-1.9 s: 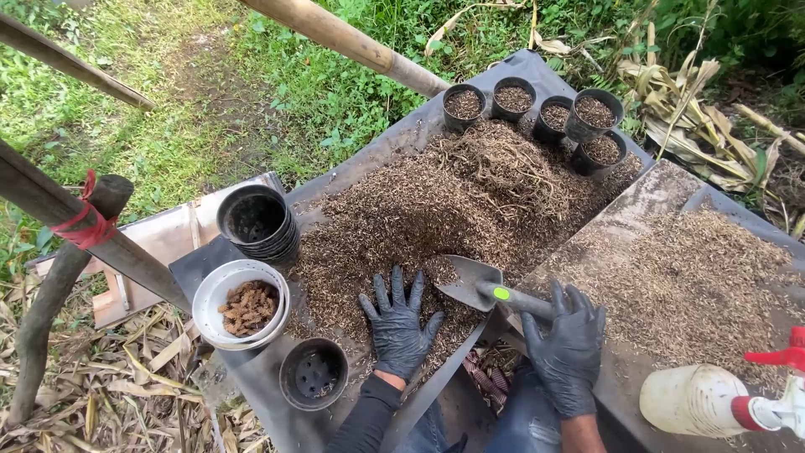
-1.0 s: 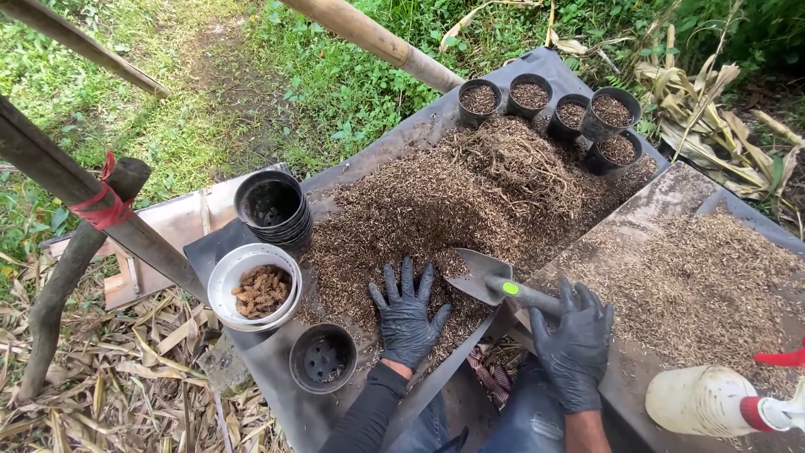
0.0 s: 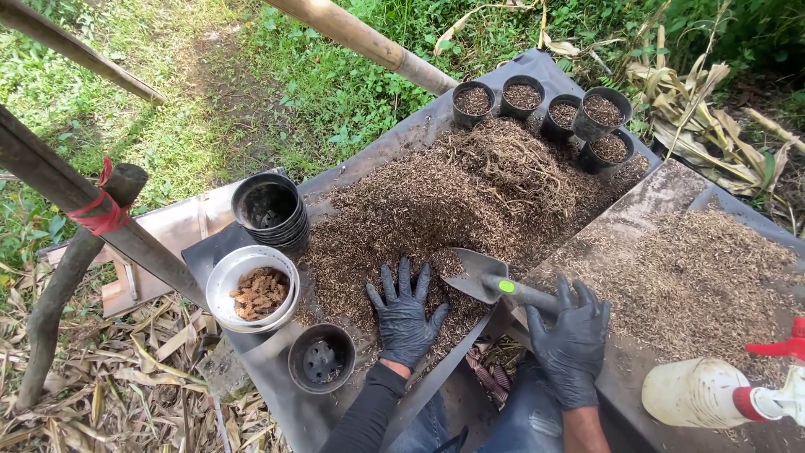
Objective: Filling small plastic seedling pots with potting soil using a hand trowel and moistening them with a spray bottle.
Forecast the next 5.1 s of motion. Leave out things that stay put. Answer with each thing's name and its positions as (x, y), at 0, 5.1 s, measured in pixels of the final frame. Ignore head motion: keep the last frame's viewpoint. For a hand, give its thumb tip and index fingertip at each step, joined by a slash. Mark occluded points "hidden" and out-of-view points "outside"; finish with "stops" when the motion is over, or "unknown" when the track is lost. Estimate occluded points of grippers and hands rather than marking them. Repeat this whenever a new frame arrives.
left hand: (446, 302)/(427, 263) (451, 283)/(407, 244)

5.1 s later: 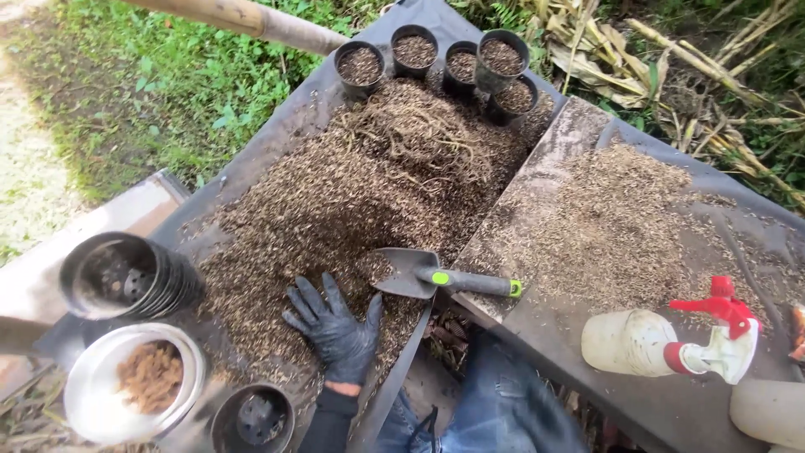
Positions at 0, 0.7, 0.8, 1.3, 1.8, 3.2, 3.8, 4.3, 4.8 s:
gray hand trowel with green accents: (438, 277) (411, 266) (414, 253) (366, 268) (368, 227) (414, 236) (393, 248) (366, 284) (406, 294)
left hand: (381, 299)/(319, 272) (340, 286)/(286, 263) (338, 288)/(285, 265) (346, 280)/(274, 276) (340, 279)/(272, 274) (337, 281)/(278, 273) (337, 285)/(275, 278) (333, 288)/(272, 283) (320, 285)/(280, 275)

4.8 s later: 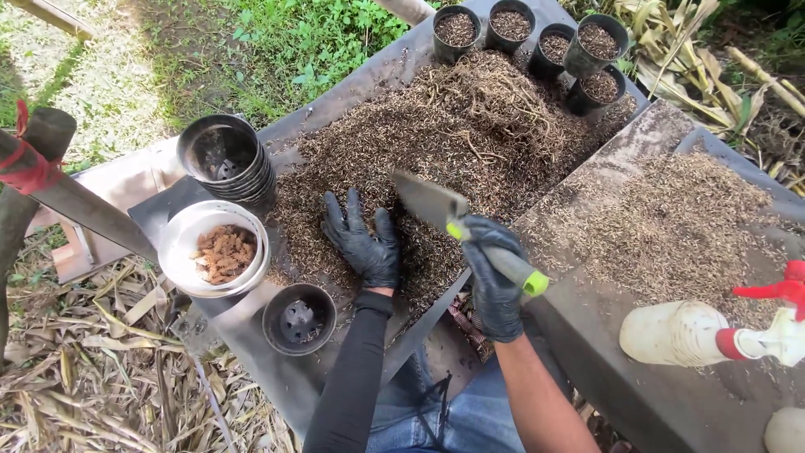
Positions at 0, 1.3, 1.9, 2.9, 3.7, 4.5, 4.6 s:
gray hand trowel with green accents: (460, 230) (625, 214) (656, 226) (723, 279) stops
white spray bottle with red trigger: (699, 336) (699, 336) (699, 336) (699, 336) (771, 354) (756, 337) (739, 329)
small red nozzle cap: (796, 271) (796, 271) (796, 271) (796, 271) (770, 249) (740, 229) (721, 228)
left hand: (381, 208)/(349, 188) (462, 126)/(441, 105) (499, 142)/(484, 143) (520, 152)/(486, 99) (794, 228)/outside (782, 227)/outside (745, 218)/(755, 225)
right hand: (458, 242)/(470, 234) (612, 226)/(623, 222) (616, 227)/(624, 227) (630, 251)/(614, 242) (785, 295)/outside (764, 269)/(776, 245) (749, 273)/(756, 251)

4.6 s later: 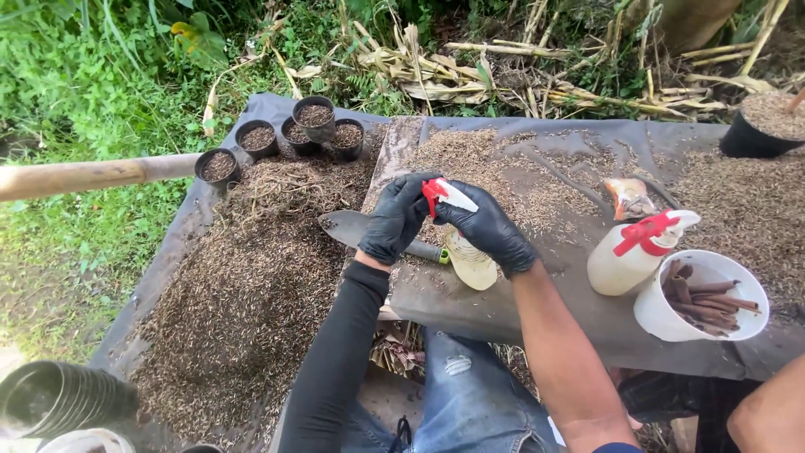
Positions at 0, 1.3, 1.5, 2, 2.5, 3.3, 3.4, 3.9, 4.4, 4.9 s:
white spray bottle with red trigger: (467, 243) (462, 242) (465, 244) (460, 247) (462, 249) (465, 248) (464, 246) (460, 246) (447, 247) (447, 249)
small red nozzle cap: (425, 186) (401, 189) (405, 191) (394, 203) (399, 203) (402, 206) (401, 205) (369, 198) (413, 267) (414, 263)
left hand: (419, 176)/(430, 175) (392, 165)/(410, 188) (407, 189)/(415, 183) (395, 171)/(398, 204) (400, 189)/(400, 208) (402, 187)/(403, 214) (399, 188)/(401, 217) (371, 193)/(387, 202) (418, 270)/(415, 261) (417, 266)/(413, 262)
right hand: (431, 210)/(430, 193) (425, 216)/(421, 202) (421, 218)/(419, 205) (417, 225)/(414, 205) (419, 224)/(416, 209) (422, 228)/(419, 213) (422, 227)/(419, 212) (415, 229)/(412, 206) (399, 217)/(395, 207) (398, 222)/(393, 209)

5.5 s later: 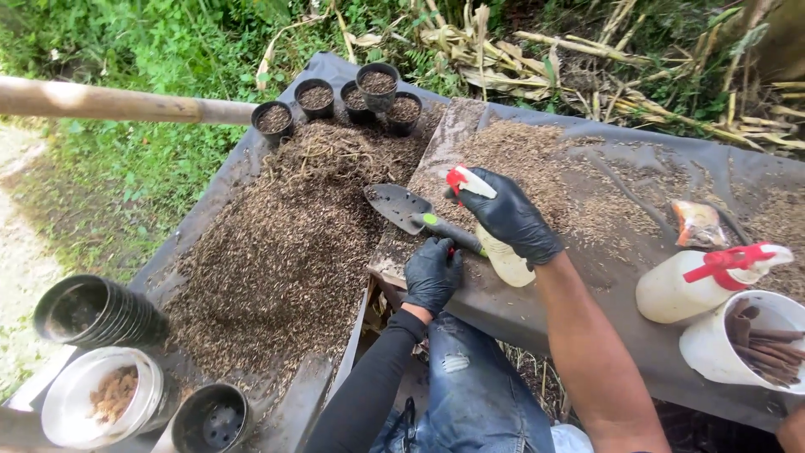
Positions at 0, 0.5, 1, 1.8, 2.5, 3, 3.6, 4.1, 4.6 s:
white spray bottle with red trigger: (497, 238) (500, 238) (483, 240) (480, 239) (497, 244) (496, 242) (502, 245) (495, 244) (485, 244)
right hand: (454, 198)/(454, 182) (459, 194)/(457, 180) (440, 196)/(443, 186) (437, 199)/(438, 186) (450, 210)/(449, 189) (446, 207)/(445, 186) (457, 219)/(457, 192) (446, 216)/(446, 193) (437, 202)/(435, 185)

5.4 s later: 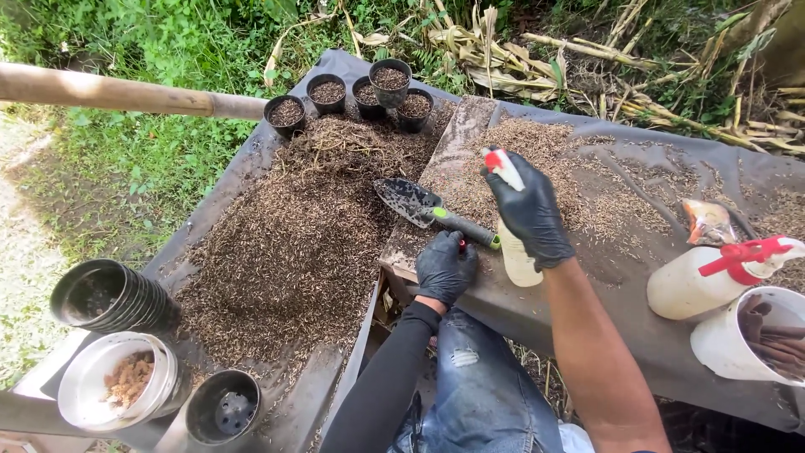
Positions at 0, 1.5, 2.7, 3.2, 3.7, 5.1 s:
white spray bottle with red trigger: (516, 232) (522, 240) stops
right hand: (478, 179)/(484, 159) (491, 192)/(497, 168) (488, 199)/(492, 173) (490, 206)/(495, 178) (489, 210)/(493, 179) (493, 195)/(501, 171)

